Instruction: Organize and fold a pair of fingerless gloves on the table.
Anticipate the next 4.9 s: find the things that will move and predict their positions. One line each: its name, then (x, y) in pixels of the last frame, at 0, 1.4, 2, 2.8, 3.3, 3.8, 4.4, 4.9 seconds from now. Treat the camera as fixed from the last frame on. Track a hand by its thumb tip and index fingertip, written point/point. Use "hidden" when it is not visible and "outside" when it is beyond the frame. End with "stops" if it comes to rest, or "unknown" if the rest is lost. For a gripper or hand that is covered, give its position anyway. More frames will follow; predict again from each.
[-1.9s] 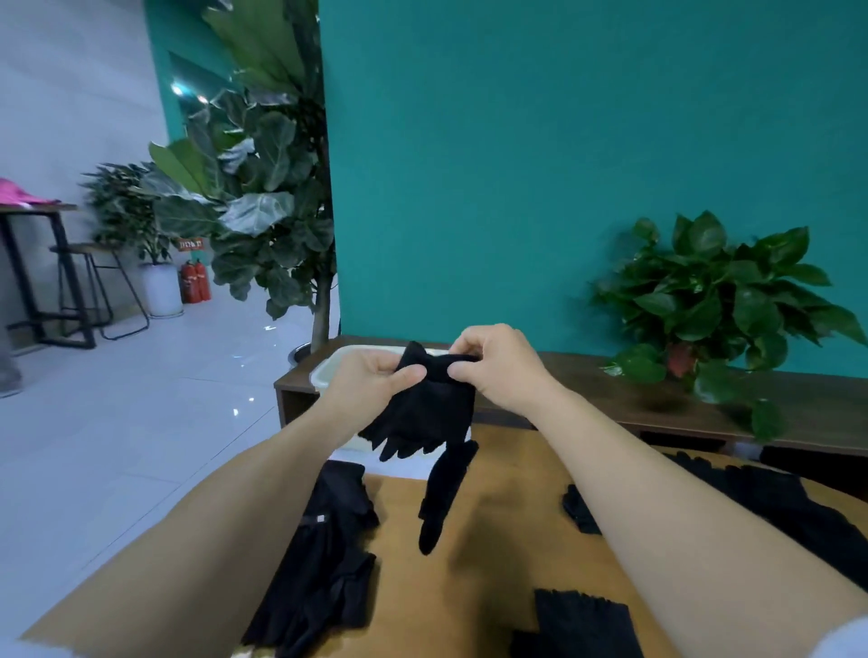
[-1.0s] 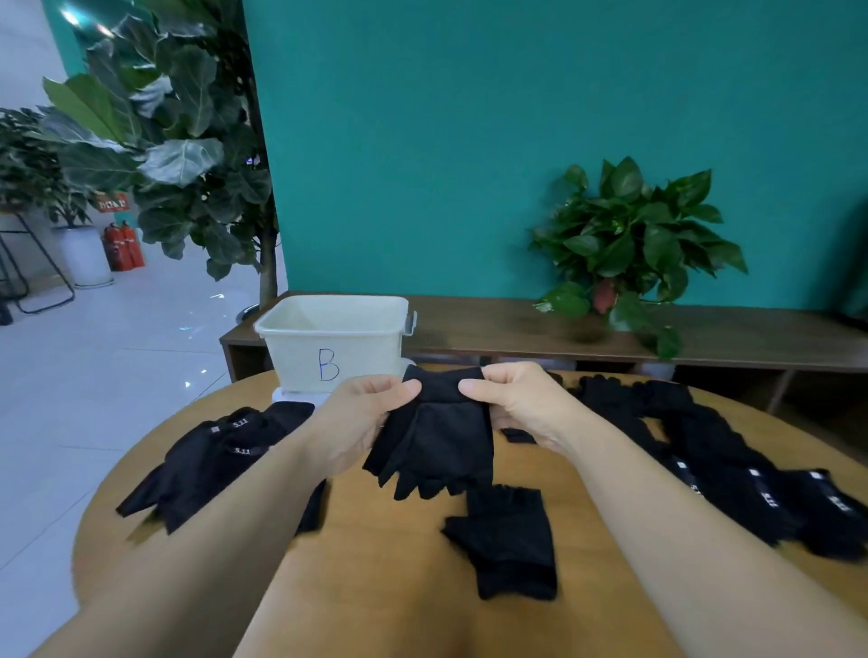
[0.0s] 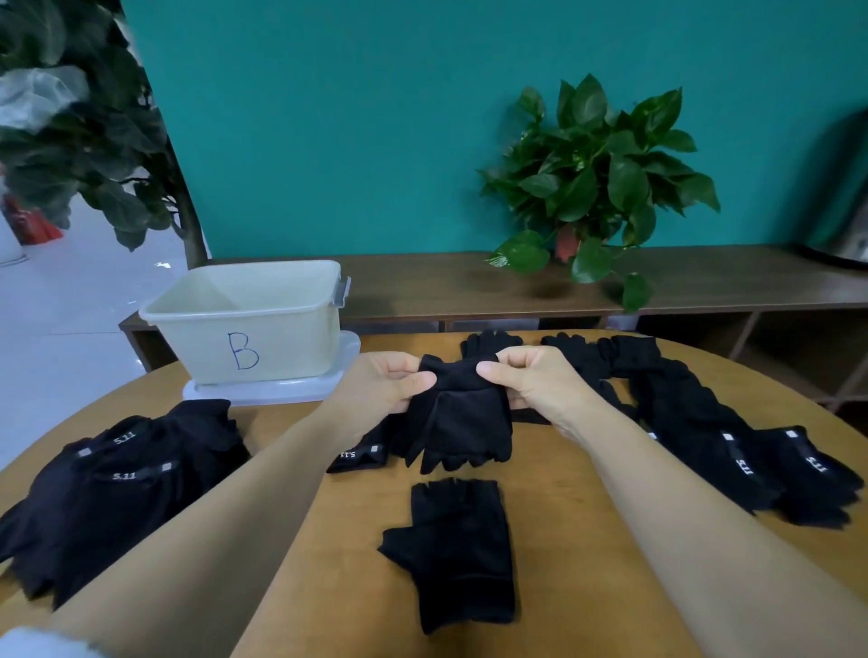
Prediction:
black fingerless glove: (458, 414) (452, 528) (461, 541) (451, 539) (452, 544) (458, 560) (454, 504) (453, 509)
black fingerless glove: (458, 552) (458, 552) (458, 552) (467, 616) (453, 616) (462, 617) (456, 533) (455, 534)
left hand: (432, 376)/(439, 373) (425, 598)/(443, 569) (409, 532)/(432, 498) (412, 567)/(406, 491) (444, 642)/(441, 558) outside/(441, 584) (426, 520)/(411, 499) (415, 521)/(400, 483)
right hand: (476, 364)/(491, 389) (500, 580)/(477, 541) (523, 526)/(496, 494) (464, 512)/(475, 469) (454, 625)/(459, 539) (493, 615)/(484, 566) (486, 506)/(502, 518) (498, 498)/(507, 492)

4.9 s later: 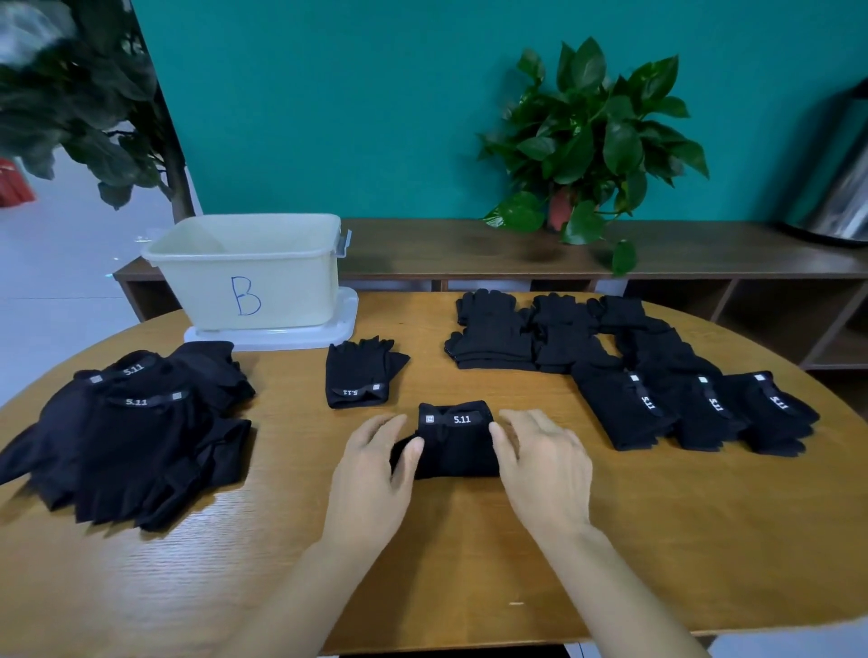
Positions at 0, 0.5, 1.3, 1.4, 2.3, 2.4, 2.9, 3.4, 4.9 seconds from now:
black fingerless glove: (453, 431) (436, 433) (436, 445) (434, 444) (540, 399) (539, 396) (563, 406) stops
black fingerless glove: (453, 457) (438, 460) (449, 482) (447, 481) (537, 423) (536, 423) (560, 422) stops
black fingerless glove: (361, 373) (361, 373) (361, 373) (361, 373) (361, 373) (361, 373) (361, 373) (357, 368) (392, 462)
left hand: (419, 437)/(403, 409) (449, 475)/(423, 424) (411, 461)/(413, 447) (423, 461)/(419, 431) (467, 457)/(469, 415) (465, 457)/(469, 414) (434, 446)/(427, 410) (346, 399)/(344, 359) (362, 487)/(378, 474)
right hand: (495, 420)/(502, 417) (448, 448)/(454, 400) (449, 474)/(432, 455) (443, 467)/(425, 443) (547, 419)/(534, 392) (542, 413)/(535, 390) (467, 419)/(461, 382) (363, 395)/(359, 349) (394, 502)/(387, 463)

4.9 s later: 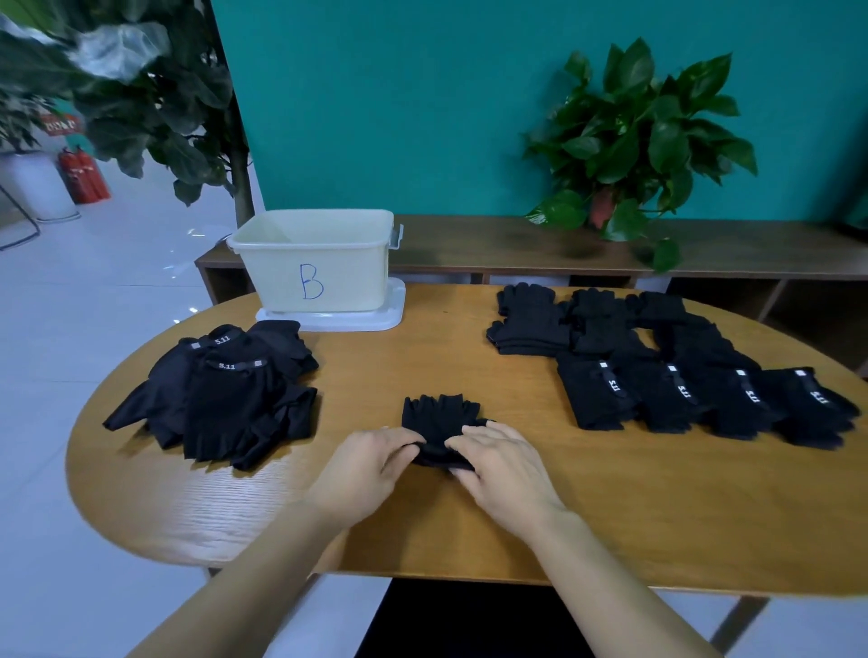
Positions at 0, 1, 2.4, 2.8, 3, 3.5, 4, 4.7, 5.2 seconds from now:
black fingerless glove: (441, 429) (456, 304) (483, 353) (482, 411) (479, 415) (471, 414) (479, 421) stops
left hand: (417, 444)/(430, 436) (458, 304)/(465, 293) (461, 350)/(473, 345) (444, 440)/(472, 421) (479, 401)/(470, 372) (469, 426)/(451, 381) (365, 418)/(349, 372) (222, 372)/(215, 332) (215, 370)/(209, 347)
right hand: (444, 459)/(437, 427) (462, 308)/(451, 293) (499, 354)/(505, 347) (523, 435)/(502, 414) (491, 397)/(485, 366) (480, 416)/(488, 387) (398, 402)/(399, 373) (238, 374)/(254, 329) (252, 373)/(253, 338)

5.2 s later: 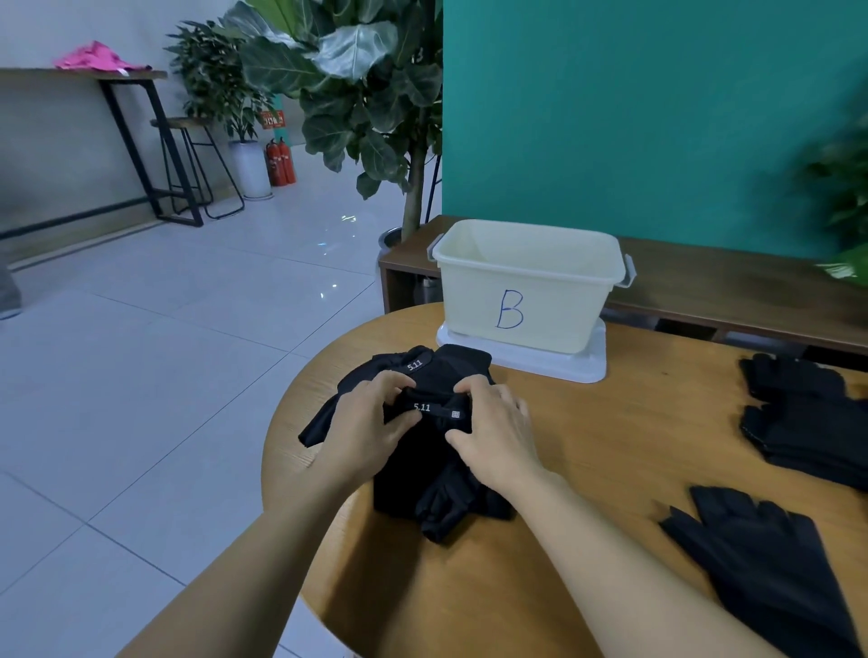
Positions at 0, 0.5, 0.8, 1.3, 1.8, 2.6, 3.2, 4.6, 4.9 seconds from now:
black fingerless glove: (420, 454) (541, 489) (692, 548) (763, 555) (794, 475) (833, 512) (817, 485) (792, 559) (786, 567)
left hand: (417, 409)/(414, 380) (511, 409)/(520, 400) (651, 450)/(634, 437) (725, 453)/(708, 442) (718, 407)/(701, 400) (802, 437)/(800, 434) (773, 420)/(772, 409) (748, 620)/(768, 601) (720, 615)/(765, 606)
right hand: (452, 419)/(458, 377) (566, 426)/(559, 413) (730, 473)/(707, 454) (808, 481)/(790, 477) (818, 437)/(827, 459) outside/(864, 417) outside/(866, 435) outside/(824, 599) outside/(836, 627)

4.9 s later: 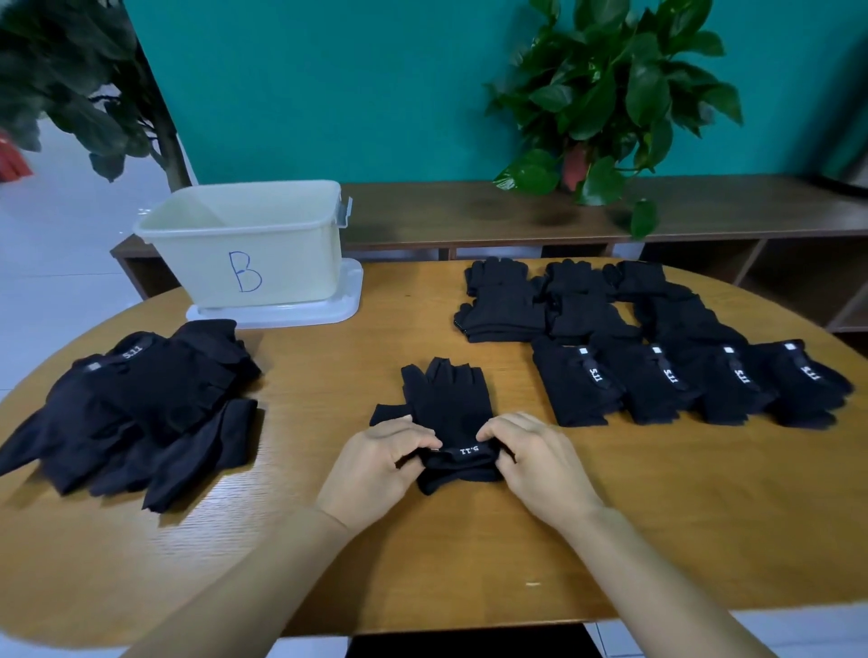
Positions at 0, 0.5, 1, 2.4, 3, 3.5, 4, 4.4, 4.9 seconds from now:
black fingerless glove: (458, 476) (458, 476) (449, 461) (437, 466) (458, 413) (461, 405) (462, 405) (458, 431) (467, 427)
black fingerless glove: (448, 411) (446, 414) (440, 412) (449, 419) (460, 390) (460, 386) (454, 388) (458, 402) (461, 402)
left hand: (416, 463)/(437, 444) (387, 419)/(418, 387) (442, 433)/(422, 379) (423, 502)/(431, 425) (428, 393)/(426, 393) (422, 389)/(419, 376) (452, 427)/(442, 374) (444, 407)/(445, 382) (468, 439)/(452, 382)
right hand: (506, 451)/(480, 438) (510, 406)/(483, 393) (443, 431)/(444, 380) (475, 449)/(472, 438) (494, 394)/(500, 400) (489, 400)/(491, 385) (463, 408)/(466, 368) (473, 412)/(482, 401) (475, 440)/(475, 419)

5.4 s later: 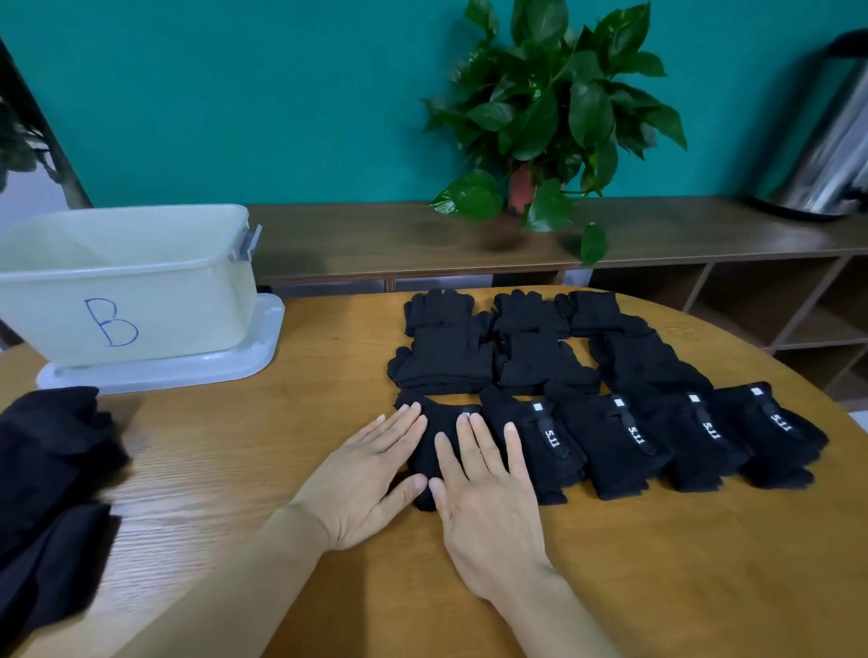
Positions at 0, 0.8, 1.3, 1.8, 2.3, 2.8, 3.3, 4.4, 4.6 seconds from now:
black fingerless glove: outside outside outside outside outside outside (207, 542) (258, 597) (255, 586)
left hand: (427, 475)/(427, 410) (201, 590)/(206, 496) outside outside outside outside (108, 494)/(118, 504) (228, 589)/(245, 512) (186, 652)/(236, 519)
right hand: (441, 466)/(452, 444) (309, 525)/(316, 481) (38, 584)/(21, 544) outside outside outside (206, 467)/(232, 483) (235, 584)/(258, 499) (230, 630)/(277, 502)

